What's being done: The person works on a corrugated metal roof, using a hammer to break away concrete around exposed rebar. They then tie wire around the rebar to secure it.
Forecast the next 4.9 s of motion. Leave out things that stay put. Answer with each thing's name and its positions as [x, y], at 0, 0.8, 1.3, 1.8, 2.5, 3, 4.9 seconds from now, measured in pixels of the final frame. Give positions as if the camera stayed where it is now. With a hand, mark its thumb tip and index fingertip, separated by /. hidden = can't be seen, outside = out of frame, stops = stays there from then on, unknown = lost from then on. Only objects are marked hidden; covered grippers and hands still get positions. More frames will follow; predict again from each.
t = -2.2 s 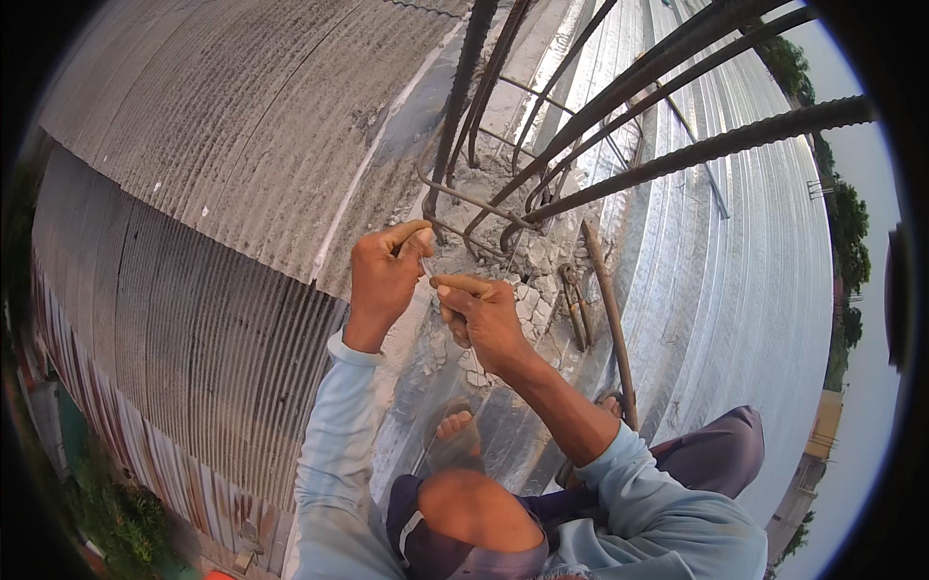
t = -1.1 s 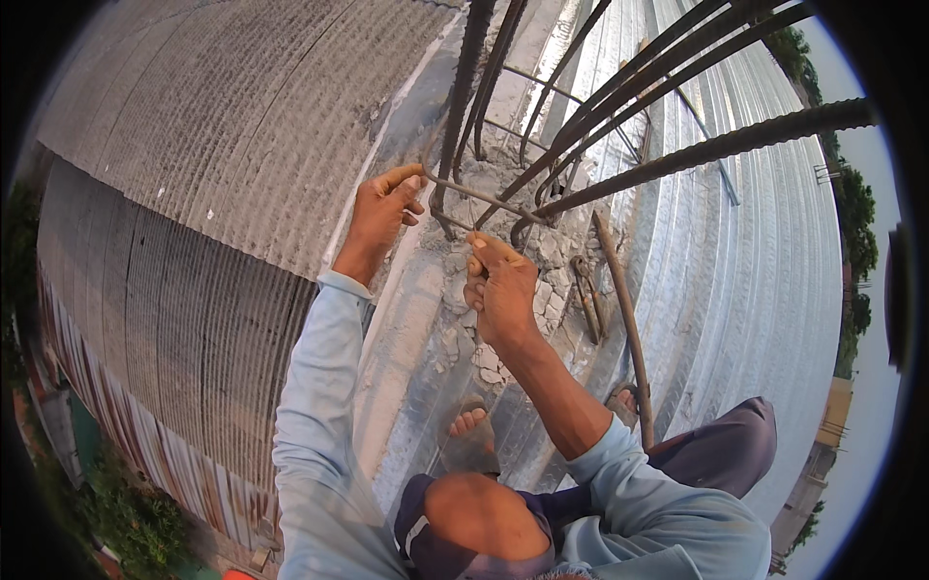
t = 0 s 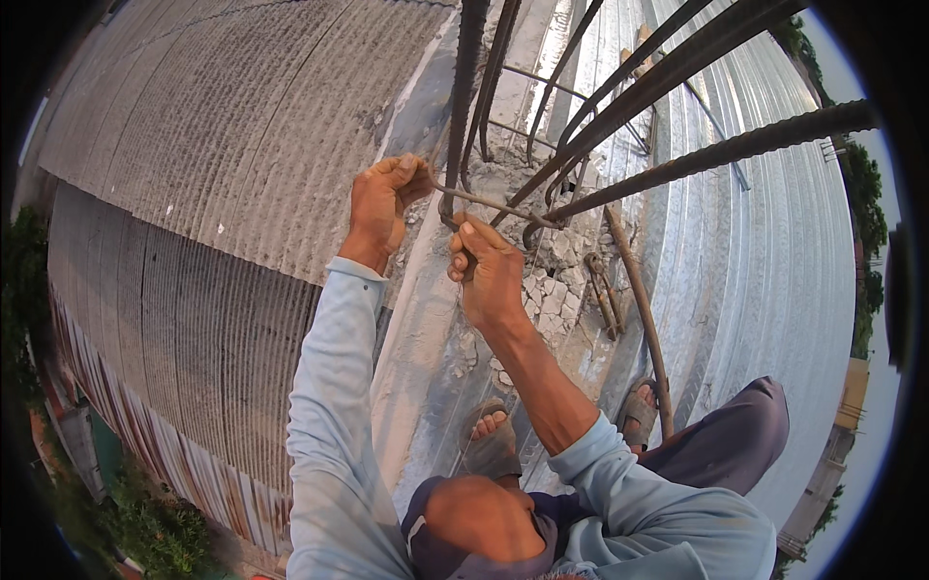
thin tie wire: [441, 203] [424, 202] [428, 210] [435, 199] [445, 183] [443, 176] [430, 190]
left hand: [405, 156]/[419, 163] [371, 181]/[382, 184] [417, 203]/[416, 203] [480, 163]/[466, 160] [431, 144]/[491, 135] [425, 160]/[417, 154] [423, 187]/[411, 205]
right hand: [464, 220]/[453, 210] [444, 197]/[433, 216] [445, 194]/[439, 190] [444, 196]/[438, 198] [448, 180]/[442, 189] [452, 186]/[439, 196] [555, 368]/[545, 320]

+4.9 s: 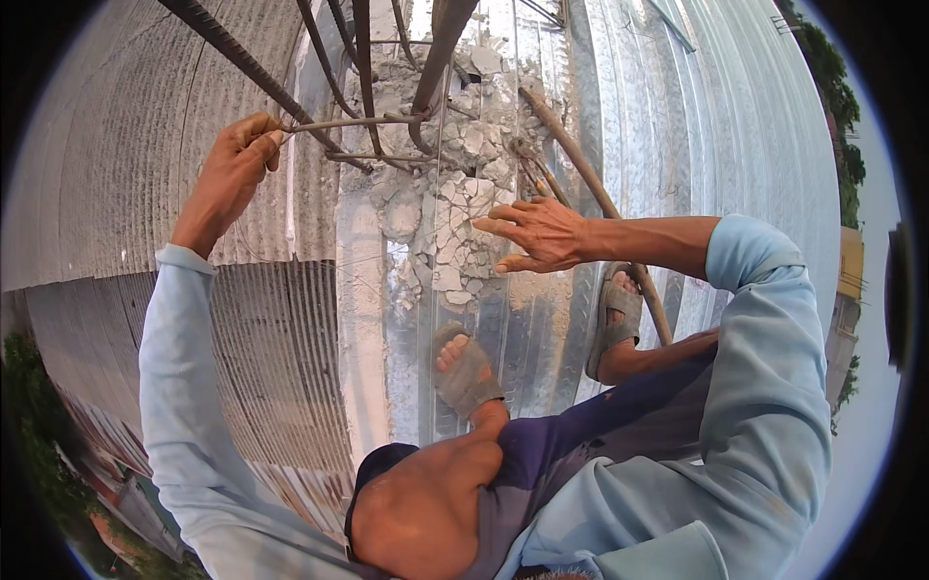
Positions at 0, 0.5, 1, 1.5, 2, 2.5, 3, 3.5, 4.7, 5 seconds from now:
thin tie wire: hidden hidden [648, 189] [636, 185] [576, 173] [530, 171] [515, 161] [515, 148] [518, 166] [533, 157]
left hand: [280, 133]/[275, 155] [282, 127]/[274, 148] [285, 127]/[279, 139] [277, 133]/[272, 147] [288, 125]/[289, 139] [350, 130]/[327, 123] [501, 155]/[503, 160] [500, 155]/[499, 147] [489, 158]/[506, 160] [523, 195]/[514, 182]
right hand: [501, 271]/[477, 222] [553, 177]/[546, 176] [654, 196]/[658, 193] [639, 192]/[653, 192] [594, 174]/[577, 173] [546, 176]/[533, 176] [527, 162]/[530, 182] [526, 152]/[531, 153] [533, 168]/[536, 168] [565, 160]/[548, 136]

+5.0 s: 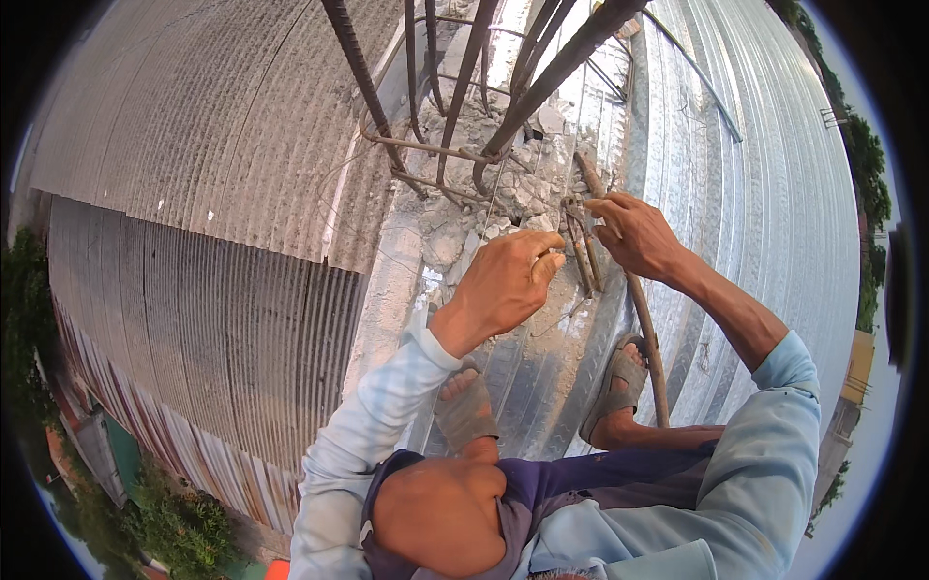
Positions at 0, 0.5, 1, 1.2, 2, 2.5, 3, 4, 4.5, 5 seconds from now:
thin tie wire: [575, 220] [497, 190] [380, 142] [376, 137] [370, 130] [360, 141] [370, 136] [355, 148] [368, 137] [364, 138]
left hand: [561, 252]/[555, 239] [333, 143]/[351, 154] [366, 148]/[378, 154] [358, 134]/[369, 146] [362, 117]/[361, 132] [358, 134]/[354, 141] [362, 133]/[361, 143] [354, 139]/[352, 149] [347, 145]/[344, 144] [358, 141]/[356, 140]
right hand: [602, 230]/[591, 205] [525, 214]/[507, 186] [390, 122]/[385, 109] [390, 123]/[388, 115] [376, 125]/[377, 117] [369, 128]/[371, 103] [379, 124]/[376, 112] [364, 139]/[378, 99] [375, 138]/[382, 91] [573, 237]/[590, 210]

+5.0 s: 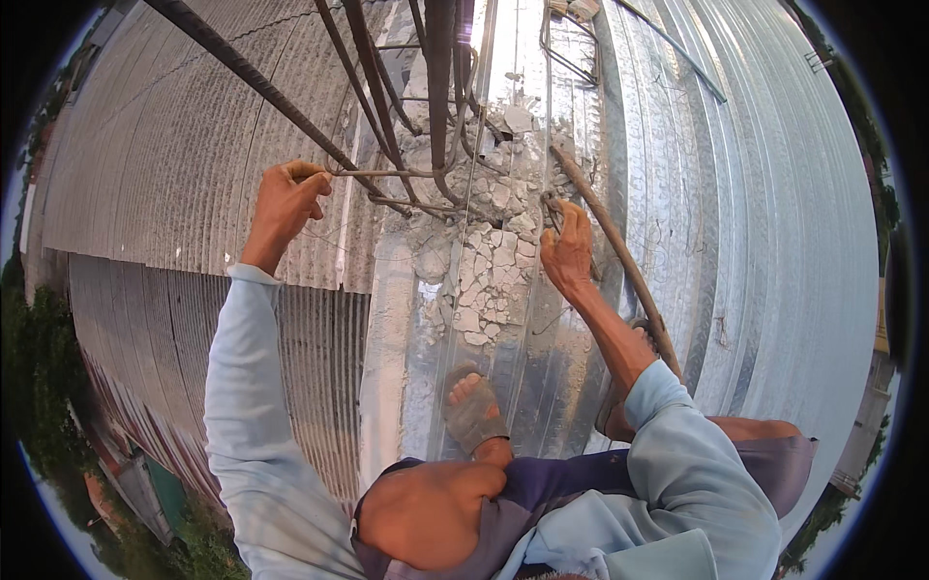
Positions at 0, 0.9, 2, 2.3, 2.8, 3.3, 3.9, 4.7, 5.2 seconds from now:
metal pincers with worn handles: [555, 225] [558, 223] [302, 240] [298, 234] [296, 235] [309, 240] [354, 284] outside [155, 12]
left hand: [324, 179]/[324, 178] [323, 178]/[319, 189] [305, 182]/[317, 174] [308, 179]/[316, 171] [312, 176]/[313, 156] [283, 150]/[287, 137] [328, 169]/[343, 186] [337, 166]/[329, 179] [331, 165]/[315, 180]
right hand: [552, 231]/[562, 200] [535, 230]/[540, 234] [281, 258]/[289, 235] [276, 248]/[290, 226] [269, 223]/[271, 235] [291, 241]/[289, 256] [334, 295]/[338, 295] unknown

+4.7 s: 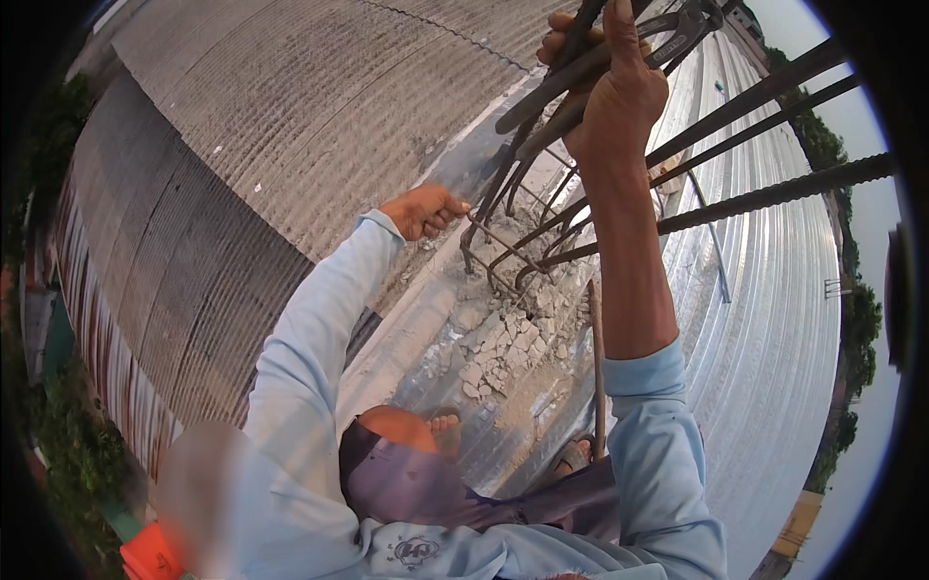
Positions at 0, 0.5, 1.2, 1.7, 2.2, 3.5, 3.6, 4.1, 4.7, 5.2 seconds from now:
metal pincers with worn handles: [617, 61] [570, 63] [581, 32] [583, 44] [542, 75] [578, 28] [575, 23] [585, 28] [459, 42] [406, 276]
thin tie wire: [470, 213] [464, 213] [464, 213] [468, 212] [461, 216] [460, 212] [456, 205] [475, 202] [526, 192] [526, 192]
left hand: [466, 205]/[457, 211] [464, 201]/[447, 204] [466, 202]/[453, 214] [455, 213]/[440, 212] [454, 216]/[444, 214] [456, 206]/[444, 212] [456, 192]/[444, 203] [525, 130]/[509, 16] [452, 199]/[472, 105] [413, 334]/[423, 311]
right hand: [615, 15]/[583, 23] [555, 0]/[552, 18] [538, 24]/[545, 20] [544, 25]/[548, 23] [532, 20]/[537, 13] [530, 8]/[539, 7] [519, 12]/[540, 15] [539, 7]/[555, 6] [604, 7]/outside outside

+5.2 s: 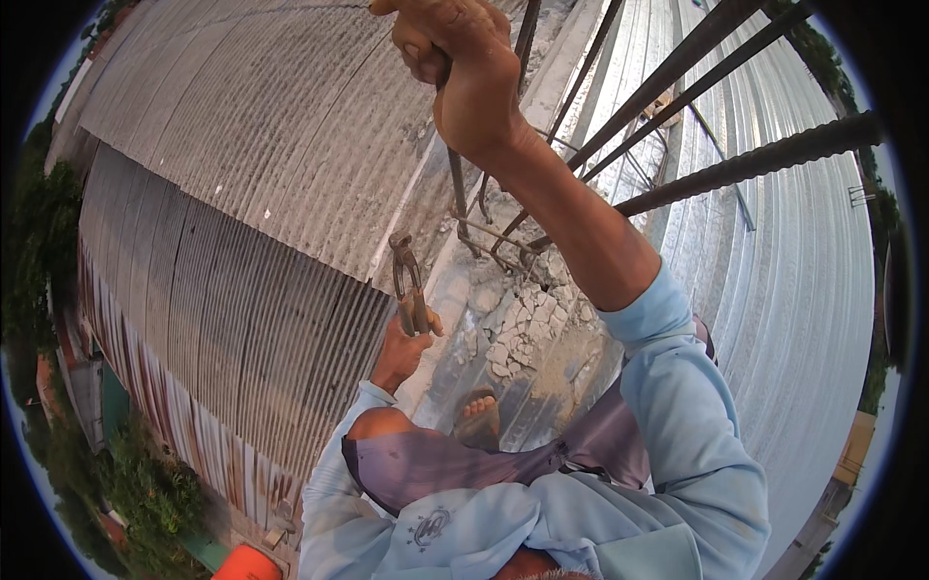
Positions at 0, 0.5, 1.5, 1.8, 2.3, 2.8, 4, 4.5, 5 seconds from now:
metal pincers with worn handles: [409, 287] [401, 196] [400, 192] [391, 191] [377, 242] [406, 267] [399, 235] [387, 225] [389, 230]
thin tie wire: [454, 217] [447, 221] [477, 227] [467, 223] [447, 206] [447, 206] [441, 200] stops
left hand: [427, 340]/[433, 316] [444, 250]/[448, 226] [440, 236]/[442, 220] [429, 242]/[430, 218] [383, 281]/[381, 276] [410, 303]/[409, 302] [359, 266]/[384, 224] [350, 248]/[369, 208] [349, 254]/[368, 213]
right hand: outside/[379, 14] outside/[385, 9] outside/[384, 35] outside/[383, 27] outside/[347, 22] [349, 0]/[396, 27] [368, 21]/[410, 25] stops

